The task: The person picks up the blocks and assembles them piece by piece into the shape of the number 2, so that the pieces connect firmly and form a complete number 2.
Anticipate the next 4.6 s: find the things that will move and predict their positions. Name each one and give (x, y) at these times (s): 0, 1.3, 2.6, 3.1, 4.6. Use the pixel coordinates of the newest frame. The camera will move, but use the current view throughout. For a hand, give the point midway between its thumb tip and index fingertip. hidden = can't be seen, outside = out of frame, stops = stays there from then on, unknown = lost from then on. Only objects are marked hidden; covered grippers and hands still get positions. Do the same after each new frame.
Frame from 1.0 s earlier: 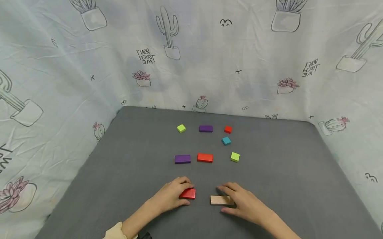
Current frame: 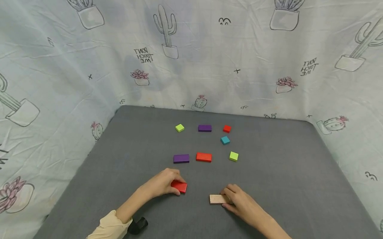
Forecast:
natural wood rectangular block: (221, 199) (219, 193) (205, 188) (202, 189) hidden
right hand: (220, 203) (219, 198) (205, 191) (202, 192) (185, 193)

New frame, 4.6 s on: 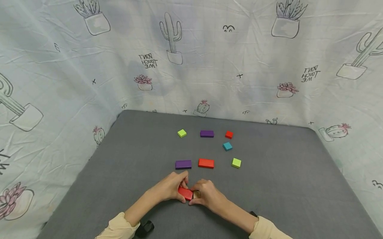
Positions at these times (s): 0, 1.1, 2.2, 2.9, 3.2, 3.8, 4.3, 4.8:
purple rectangular block: (184, 165) (186, 164) (186, 177) (185, 179) (186, 180) stops
left hand: (185, 196) (186, 168) (185, 182) (185, 182) (185, 182) (186, 183) (188, 184) (189, 183)

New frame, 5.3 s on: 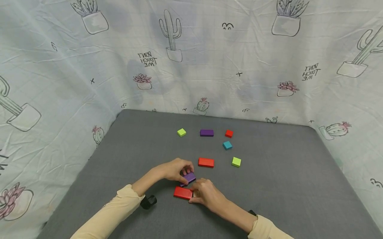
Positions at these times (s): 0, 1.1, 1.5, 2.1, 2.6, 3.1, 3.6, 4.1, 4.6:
red rectangular block: (206, 162) (206, 162) (206, 162) (206, 162) (206, 161) (206, 162) (202, 169) stops
left hand: (189, 180) (182, 188) stops
right hand: (187, 198) (187, 199) (187, 199) (203, 163) (203, 165) (203, 164) (199, 171) (202, 176) (200, 172)

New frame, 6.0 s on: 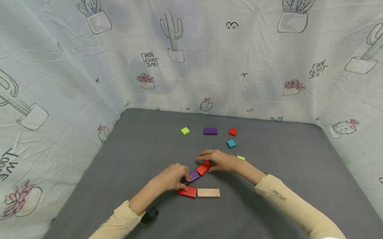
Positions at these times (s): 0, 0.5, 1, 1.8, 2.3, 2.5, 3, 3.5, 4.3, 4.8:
lime green square block: (241, 159) (241, 159) (243, 155) (239, 122) (221, 133) (218, 138) (214, 153) (211, 157) stops
right hand: (202, 166) (231, 155) (240, 157) (237, 123) (219, 134) (216, 140) (212, 155) (210, 159) (210, 160) (227, 147)

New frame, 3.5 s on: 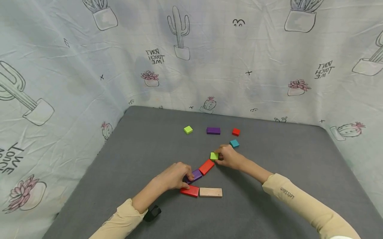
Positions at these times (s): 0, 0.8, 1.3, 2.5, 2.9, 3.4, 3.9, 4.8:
teal square block: (235, 143) (235, 143) (235, 144) (227, 111) (220, 120) (217, 134) (215, 142) (214, 150)
right hand: (213, 158) (213, 159) (231, 147) (226, 111) (218, 122) (215, 137) (214, 144) (212, 150)

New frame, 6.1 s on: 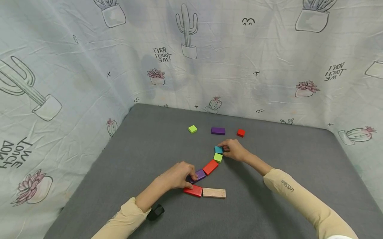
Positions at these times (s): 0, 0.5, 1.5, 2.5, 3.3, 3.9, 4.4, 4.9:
small red square block: (241, 133) (243, 128) (245, 120) (224, 111) (211, 130) (215, 139) stops
right hand: (219, 151) (232, 136) (244, 120) (221, 112) (208, 132) (212, 140) stops

